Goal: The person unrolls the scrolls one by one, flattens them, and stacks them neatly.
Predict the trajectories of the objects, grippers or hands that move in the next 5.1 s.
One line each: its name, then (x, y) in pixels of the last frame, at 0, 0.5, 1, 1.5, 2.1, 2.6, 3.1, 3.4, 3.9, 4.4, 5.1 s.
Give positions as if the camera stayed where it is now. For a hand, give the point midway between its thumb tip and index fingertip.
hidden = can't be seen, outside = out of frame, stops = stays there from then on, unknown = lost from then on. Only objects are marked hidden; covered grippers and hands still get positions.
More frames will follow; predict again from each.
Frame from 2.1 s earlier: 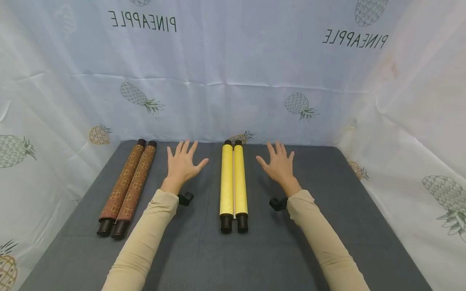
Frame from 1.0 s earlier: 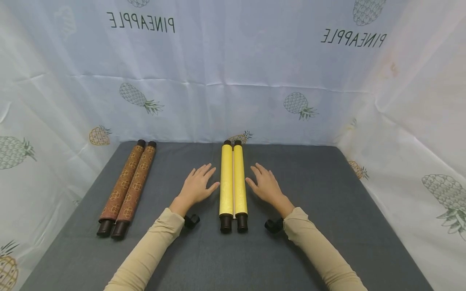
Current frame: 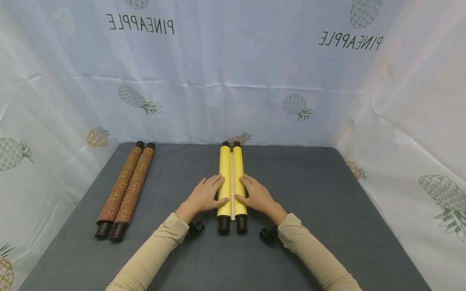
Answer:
left hand: (226, 190) (224, 191) (222, 193) (220, 193) (217, 192) (214, 194) (214, 195) (211, 195) (205, 194) (201, 196) (197, 195)
right hand: (237, 188) (238, 189) (238, 190) (240, 193) (245, 192) (247, 193) (247, 194) (250, 194) (254, 193) (254, 196) (259, 195)

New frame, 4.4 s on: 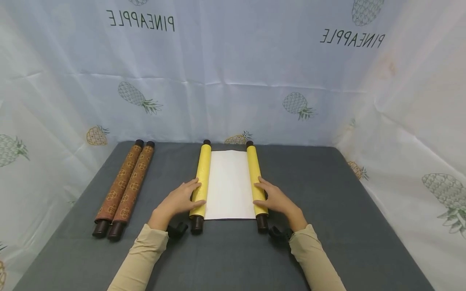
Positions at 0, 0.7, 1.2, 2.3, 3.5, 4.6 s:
left hand: (201, 195) (197, 194) (195, 194) (192, 192) (185, 194) (181, 194)
right hand: (255, 195) (260, 194) (260, 192) (267, 191) (271, 191) (272, 191)

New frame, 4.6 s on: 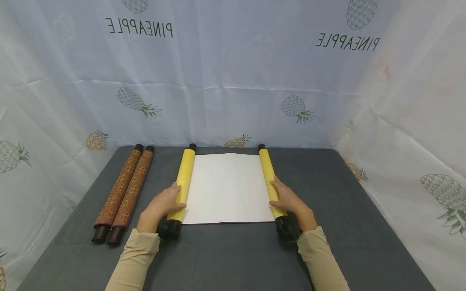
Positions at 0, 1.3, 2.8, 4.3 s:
left hand: (180, 198) (177, 197) (172, 194) (170, 195)

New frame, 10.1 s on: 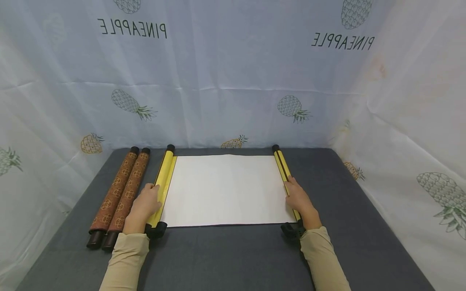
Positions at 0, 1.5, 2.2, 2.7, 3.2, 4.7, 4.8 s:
right hand: (289, 190) (292, 189) (294, 189) (296, 189) stops

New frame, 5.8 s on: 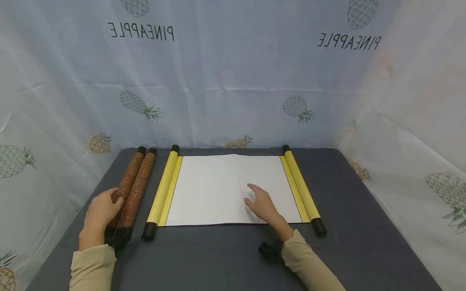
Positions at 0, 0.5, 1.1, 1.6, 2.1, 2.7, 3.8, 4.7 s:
brown patterned scroll: (130, 192) (130, 192) (129, 191) (128, 192) (129, 191) (137, 180) (144, 175) (177, 176)
left hand: (115, 195) (109, 204) (113, 208) (110, 206) (108, 211) (126, 202) (143, 200) (174, 204)
right hand: (246, 194) (211, 201) (165, 207) (129, 218) (120, 226) (135, 201) (155, 199) (189, 210)

